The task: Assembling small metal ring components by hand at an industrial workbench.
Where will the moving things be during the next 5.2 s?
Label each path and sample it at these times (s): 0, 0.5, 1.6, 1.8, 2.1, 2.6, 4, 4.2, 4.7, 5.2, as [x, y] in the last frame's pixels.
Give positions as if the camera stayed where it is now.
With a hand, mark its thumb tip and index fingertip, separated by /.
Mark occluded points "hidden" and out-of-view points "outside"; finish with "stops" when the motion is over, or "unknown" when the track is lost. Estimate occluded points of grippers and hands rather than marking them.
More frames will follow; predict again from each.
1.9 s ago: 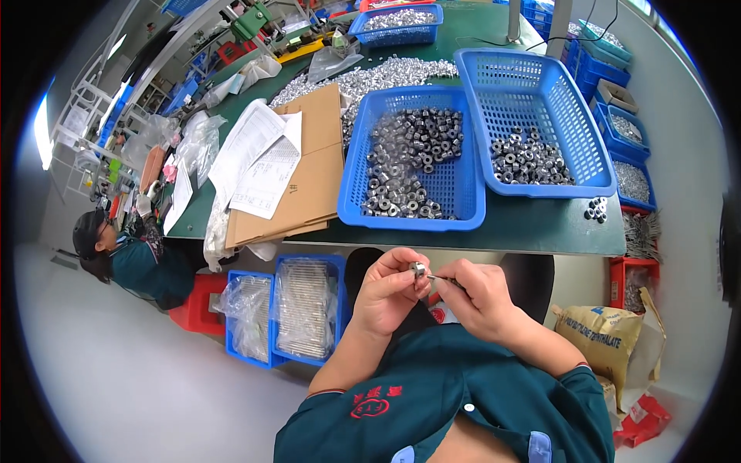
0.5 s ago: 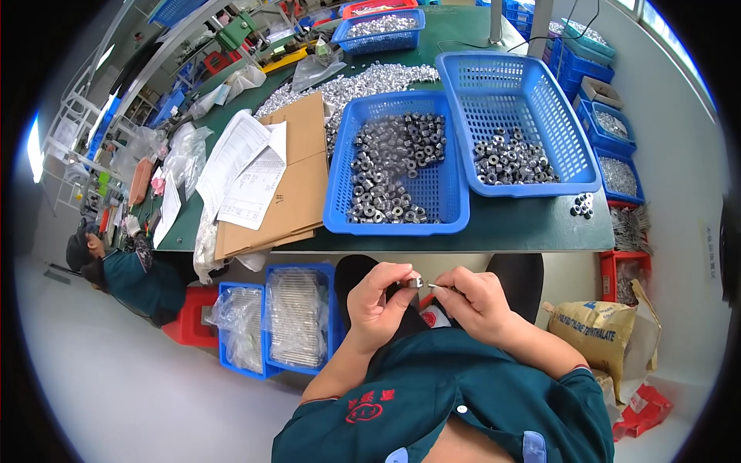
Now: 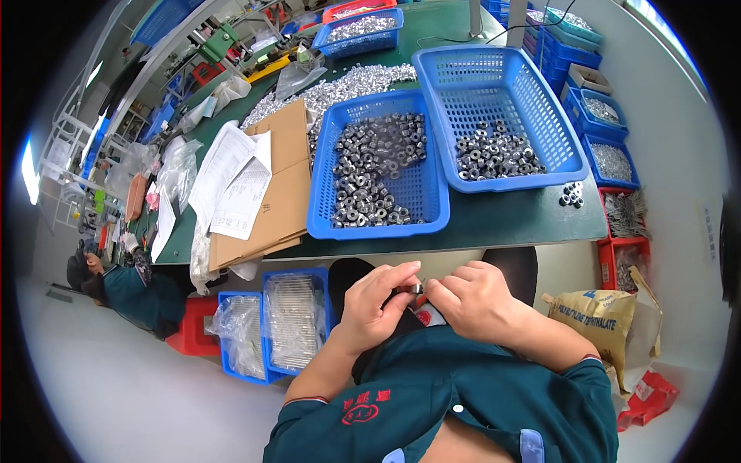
thin metal pin tool: [454, 268] [493, 238] hidden hidden hidden hidden hidden hidden hidden [434, 304]
small metal ring: hidden hidden hidden hidden hidden hidden [429, 282] [442, 306] [446, 310] [388, 313]
left hand: [410, 292]/[416, 265] [474, 222]/[495, 209] [394, 210]/[404, 198] [388, 210]/[402, 205] [402, 215]/[408, 209] [423, 207]/[429, 200] [427, 290]/[426, 276] [439, 313]/[440, 301] [442, 314]/[444, 305] [388, 322]/[385, 308]
right hand: [439, 296]/[437, 290] [496, 241]/[487, 254] [487, 270]/[492, 271] [485, 270]/[490, 272] [490, 271]/[494, 272] [490, 268]/[494, 268] [493, 269]/[496, 270] [493, 274]/[495, 272] [487, 282]/[489, 279] [438, 309]/[438, 304]

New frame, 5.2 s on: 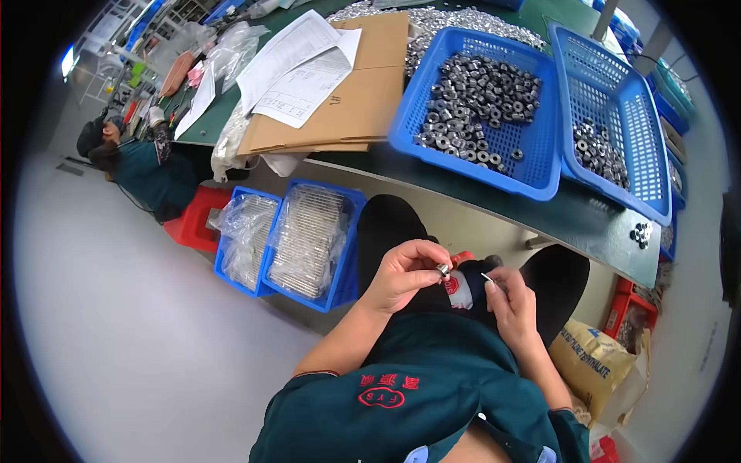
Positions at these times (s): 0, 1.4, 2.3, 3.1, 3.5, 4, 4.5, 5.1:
thin metal pin tool: [487, 278] [479, 294] [490, 296] hidden hidden hidden hidden [521, 285]
small metal ring: [443, 270] [472, 289] [450, 270] [471, 286] [490, 284] [514, 282] [497, 289] hidden
left hand: [437, 280]/[443, 263] [464, 293]/[476, 272] [446, 277]/[445, 243] [458, 292]/[488, 268] [479, 287]/[513, 277] [504, 295]/[528, 250] [487, 300]/[508, 259] [494, 272]/[508, 242]
right hand: [489, 286]/[491, 280] [484, 294]/[480, 300] [486, 300]/[488, 300] [479, 302]/[484, 301] [488, 287]/[488, 288] [530, 283]/[517, 292] [512, 286]/[501, 300] [525, 288]/[518, 293]

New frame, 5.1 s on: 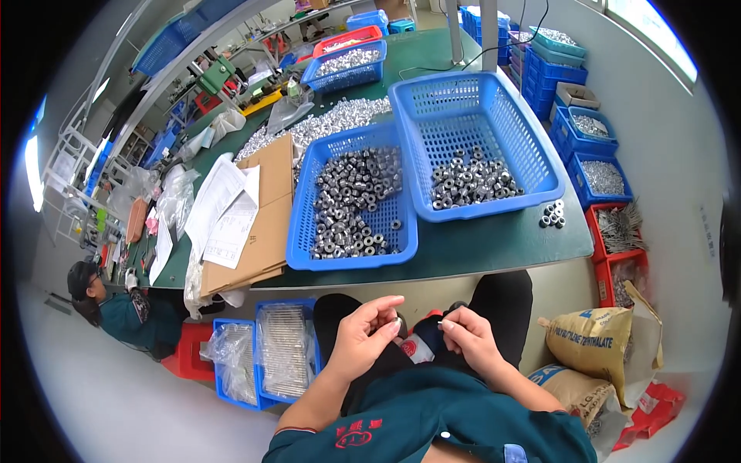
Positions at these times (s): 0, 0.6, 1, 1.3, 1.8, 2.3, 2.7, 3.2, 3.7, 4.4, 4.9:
thin metal pin tool: [441, 324] hidden hidden hidden hidden hidden hidden [388, 347] [393, 341] [406, 336] hidden
small metal ring: hidden hidden hidden hidden hidden hidden [364, 314] [376, 347] [376, 342] [385, 338] [389, 336]
left hand: [398, 326]/[400, 299] [486, 185]/[495, 186] [440, 159]/[446, 153] [380, 208]/[385, 199] [405, 228]/[405, 219] [388, 212]/[388, 201] [358, 320]/[360, 307] [371, 352]/[367, 328] [377, 348]/[370, 322] [381, 344]/[378, 314] [389, 341]/[394, 315]
right hand: [445, 325]/[442, 331] [488, 292]/[491, 293] [492, 287]/[496, 288] [492, 285]/[496, 286] [494, 286]/[498, 287] [495, 288]/[499, 289] [460, 307]/[463, 301] [392, 350]/[393, 341] [395, 344]/[399, 339] [411, 339]/[412, 334] [408, 339]/[409, 335]

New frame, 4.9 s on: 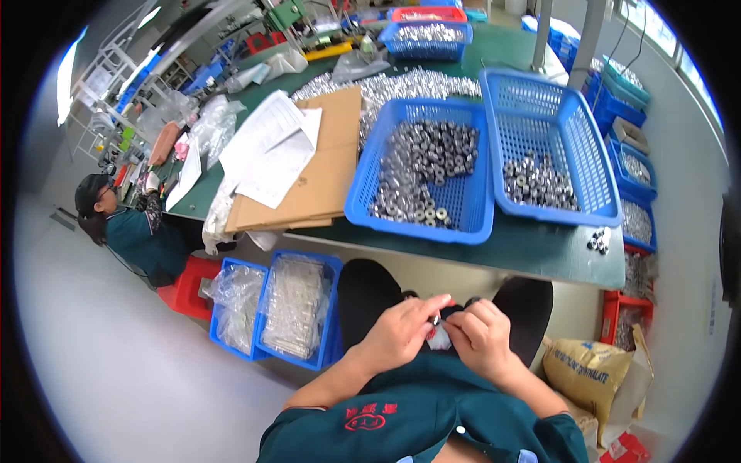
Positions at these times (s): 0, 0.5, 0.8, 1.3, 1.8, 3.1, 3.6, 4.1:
small metal ring: hidden hidden hidden hidden hidden [433, 268] [437, 313] [440, 316]
left hand: [430, 323]/[447, 297] [460, 299]/[491, 278] [529, 179]/[542, 171] [503, 129]/[514, 128] [413, 185]/[426, 185] [425, 273]/[437, 261] [437, 319]/[443, 305] [434, 324]/[445, 301]
right hand: [450, 325]/[454, 321] [485, 305]/[480, 314] [481, 316]/[487, 318] [483, 316]/[488, 317] [476, 313]/[482, 313] [476, 306]/[481, 307] [450, 319]/[458, 316] [454, 324]/[463, 321]

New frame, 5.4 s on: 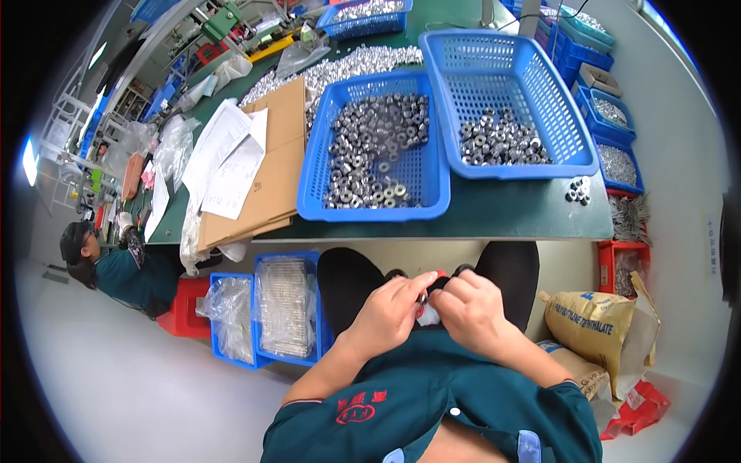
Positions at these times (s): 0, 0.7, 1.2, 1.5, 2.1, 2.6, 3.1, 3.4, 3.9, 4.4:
small metal ring: hidden hidden hidden hidden hidden [406, 240] [414, 295] [418, 297] [421, 296] [423, 300]
left hand: [416, 304]/[435, 275] [511, 168]/[523, 161] [502, 132]/[517, 128] [387, 135]/[394, 128] [385, 169]/[391, 163] [399, 254]/[404, 231] [410, 303]/[411, 276] [413, 304]/[414, 278] [418, 307]/[415, 277] [421, 308]/[424, 282]
right hand: [442, 306]/[443, 305] [497, 261]/[499, 268] [487, 270]/[492, 272] [489, 269]/[494, 271] [487, 269]/[491, 271] [476, 273]/[481, 273] [433, 303]/[439, 298] [435, 305]/[443, 302] [443, 303]/[451, 300] [438, 311]/[443, 307]

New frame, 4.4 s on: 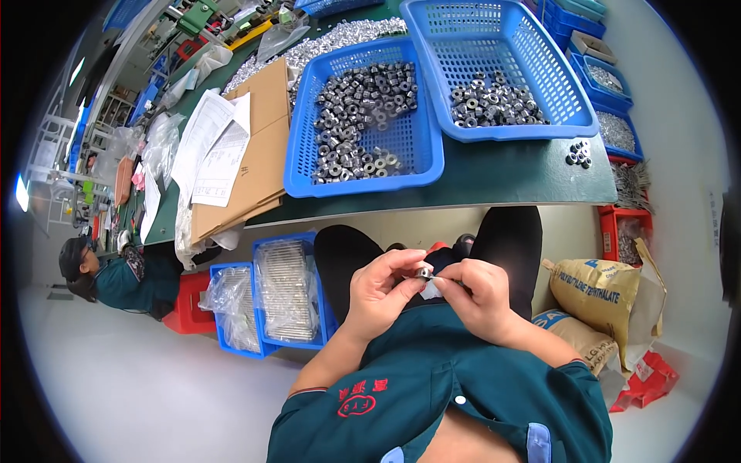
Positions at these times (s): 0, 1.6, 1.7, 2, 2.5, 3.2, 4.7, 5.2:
thin metal pin tool: [435, 278] [509, 224] [505, 225] hidden hidden hidden [431, 250] [434, 253]
small metal ring: hidden hidden hidden hidden hidden [385, 126] [419, 250] [422, 256]
left hand: [422, 282]/[423, 254] [501, 168]/[519, 157] [510, 126]/[522, 123] [504, 99]/[515, 100] [390, 114]/[397, 108] [382, 132]/[387, 121] [416, 251]/[416, 223] [414, 260]/[420, 221]
right hand: [441, 284]/[446, 280] [507, 227]/[505, 232] [504, 227]/[505, 231] [485, 245]/[491, 247] [488, 239]/[492, 241] [488, 239]/[494, 243] [437, 248]/[440, 255] [439, 253]/[441, 255]

